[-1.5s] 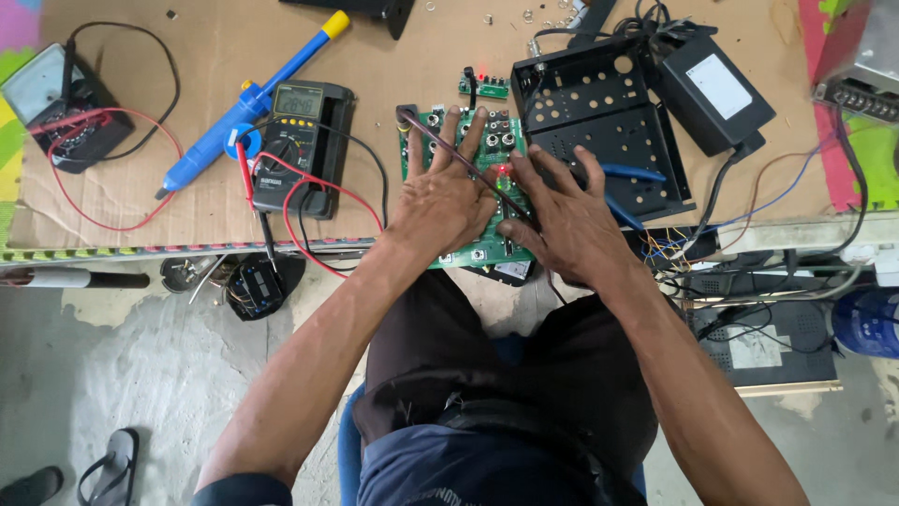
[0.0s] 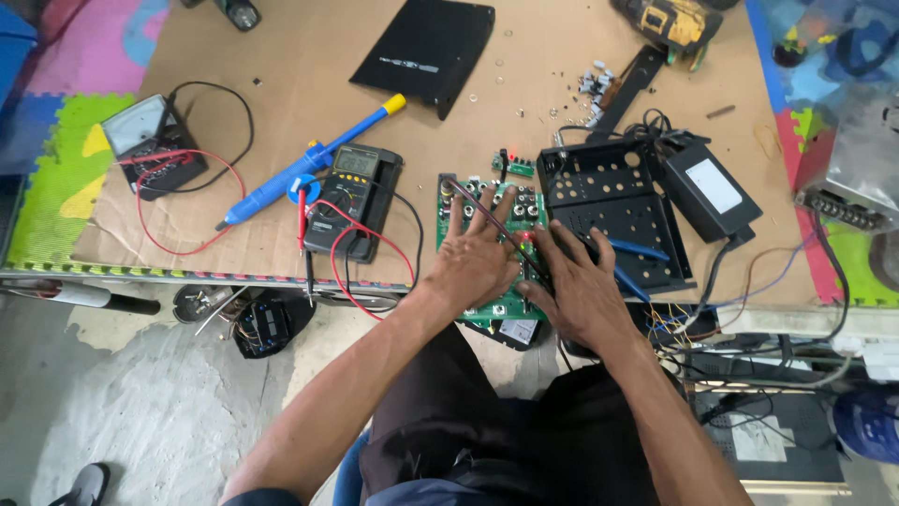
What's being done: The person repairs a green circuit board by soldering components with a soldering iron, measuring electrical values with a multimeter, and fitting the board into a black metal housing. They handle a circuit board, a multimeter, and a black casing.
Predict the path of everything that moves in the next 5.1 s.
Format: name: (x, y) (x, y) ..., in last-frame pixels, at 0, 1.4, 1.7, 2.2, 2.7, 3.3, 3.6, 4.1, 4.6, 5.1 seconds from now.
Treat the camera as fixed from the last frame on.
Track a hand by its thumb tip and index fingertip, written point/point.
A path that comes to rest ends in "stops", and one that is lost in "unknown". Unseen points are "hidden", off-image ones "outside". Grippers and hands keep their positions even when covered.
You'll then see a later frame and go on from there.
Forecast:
black metal cover panel: (424, 53) (424, 53) (424, 53) (424, 53) (448, 39) (465, 7) (458, 1) outside outside outside
left hand: (512, 264)/(519, 238) (507, 319)/(518, 268) (506, 374)/(511, 315) (486, 322)/(489, 290) (410, 93)/(422, 58) (410, 87)/(417, 36) (410, 78)/(413, 39) (395, 82)/(384, 29) (387, 86)/(387, 61) (388, 89)/(393, 42)
right hand: (515, 285)/(537, 225) (519, 276)/(532, 226) (524, 276)/(536, 227) (533, 270)/(549, 228) (538, 265)/(546, 230) (528, 263)/(540, 218) stops

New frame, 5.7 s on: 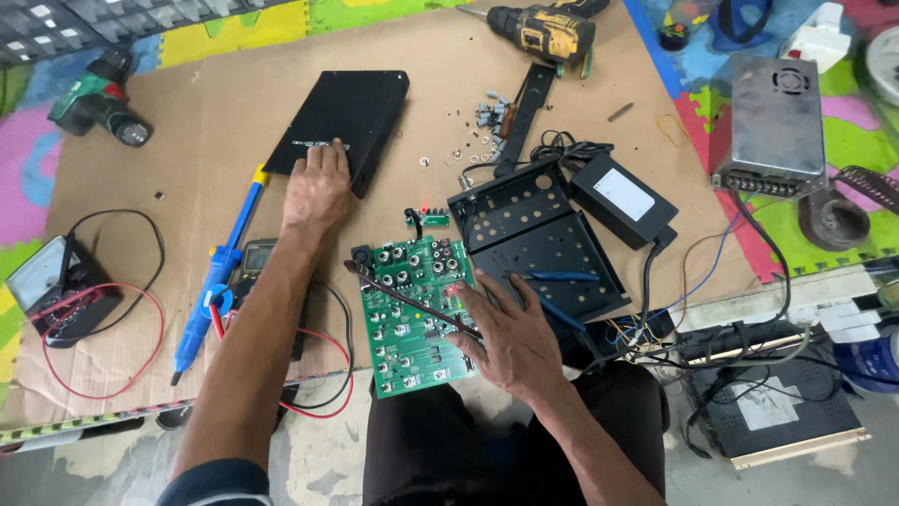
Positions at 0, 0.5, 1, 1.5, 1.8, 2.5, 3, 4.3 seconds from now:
blue-handled cutting pliers: (551, 290) (551, 290) (551, 290) (551, 290) (551, 290) (551, 290) (551, 290) (412, 309)
left hand: (336, 179)/(338, 143) (346, 188)/(340, 153) (324, 425)/(323, 400) outside/(450, 481) (463, 505)/(474, 484) (425, 460)/(426, 431) (478, 428)/(479, 398) (438, 362)/(426, 334)
right hand: (448, 337)/(457, 289) (437, 351)/(445, 297) (441, 356)/(448, 304) (449, 352)/(448, 306) (460, 346)/(465, 296) (480, 354)/(482, 303) (610, 271)/(619, 271) (615, 282)/(623, 281)

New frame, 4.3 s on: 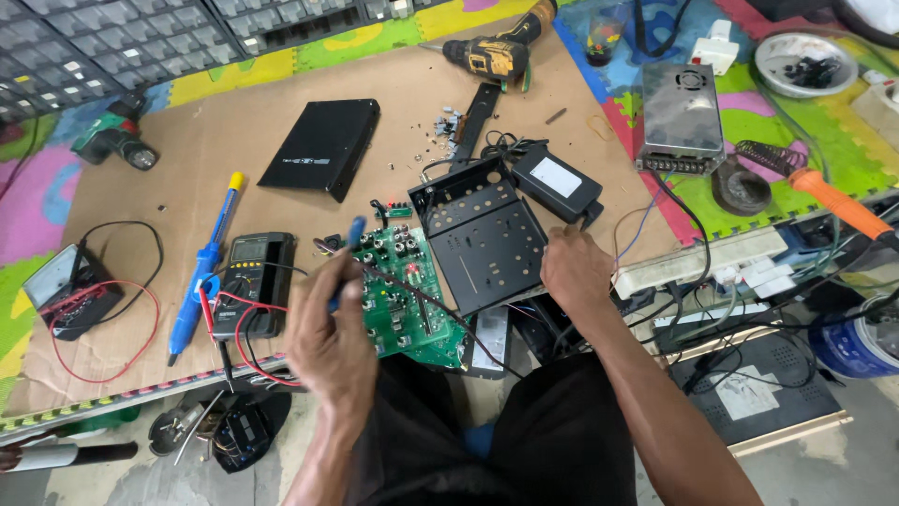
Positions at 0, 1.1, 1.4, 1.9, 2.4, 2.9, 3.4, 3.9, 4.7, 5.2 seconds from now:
black perforated mixer housing: (482, 233) (482, 221) (486, 218) (483, 220) (481, 207) (481, 196) (410, 222) (406, 226) (407, 226) (420, 225)
blue-handled cutting pliers: (348, 253) (290, 330) (311, 318) (295, 325) (292, 342) stops
dark red audio cable: (428, 299) (428, 299) (428, 299) (428, 299) (428, 299) (428, 299) (480, 310) (472, 322) stops
left hand: (363, 283)/(351, 259) (305, 335)/(292, 321) (314, 321)/(303, 311) (326, 328)/(318, 310) (514, 302)/(475, 250) (505, 269)/(492, 224) (451, 274)/(440, 277) (448, 278)/(434, 274) (451, 272)/(435, 267) (461, 285)/(447, 298)
right hand: (548, 251)/(556, 251) (535, 220)/(537, 226) (535, 218)/(539, 218) (532, 212)/(537, 215) (535, 196)/(536, 182) (553, 230)/(554, 201) (550, 305)/(539, 294) (535, 304)/(531, 293) stops

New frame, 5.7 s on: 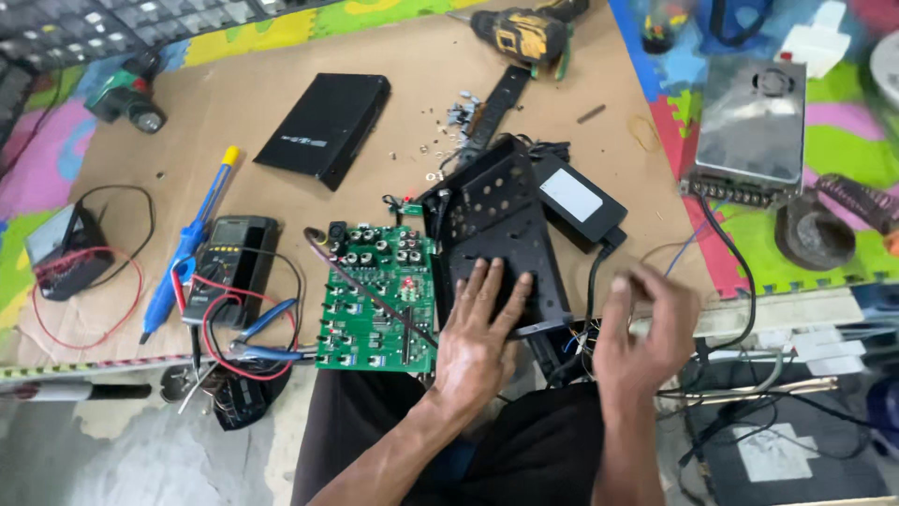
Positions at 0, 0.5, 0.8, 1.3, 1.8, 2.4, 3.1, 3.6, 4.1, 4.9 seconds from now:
black perforated mixer housing: (497, 239) (520, 256) (524, 257) (514, 256) stops
black power adapter with white label: (575, 198) (591, 188) stops
left hand: (505, 338)/(528, 276) (505, 333)/(534, 297) (520, 338)/(536, 298) (485, 374)/(502, 331) (296, 375)/(316, 374) (316, 371)/(328, 372) (322, 438)/(336, 427) (304, 433)/(312, 419) (312, 424)/(319, 408) (326, 300)/(320, 278)
right hand: (618, 282)/(629, 273) (579, 225)/(618, 185) (592, 241)/(616, 214) (500, 412)/(527, 390) (402, 378)/(397, 387) (406, 382)/(403, 385) (589, 442)/(551, 395) (667, 468)/(648, 464) unknown

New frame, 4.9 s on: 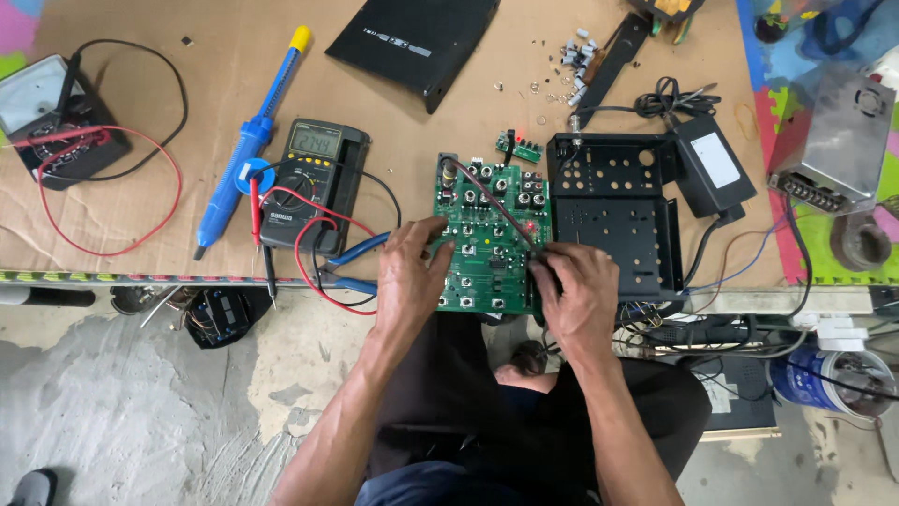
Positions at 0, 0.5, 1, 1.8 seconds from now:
left hand: (451, 247)/(444, 222) (450, 251)/(451, 241) (448, 251)/(448, 241) (455, 248)/(455, 243)
right hand: (533, 264)/(541, 264) (529, 263)/(537, 248) (473, 316)/(499, 276) (486, 308)/(498, 277)

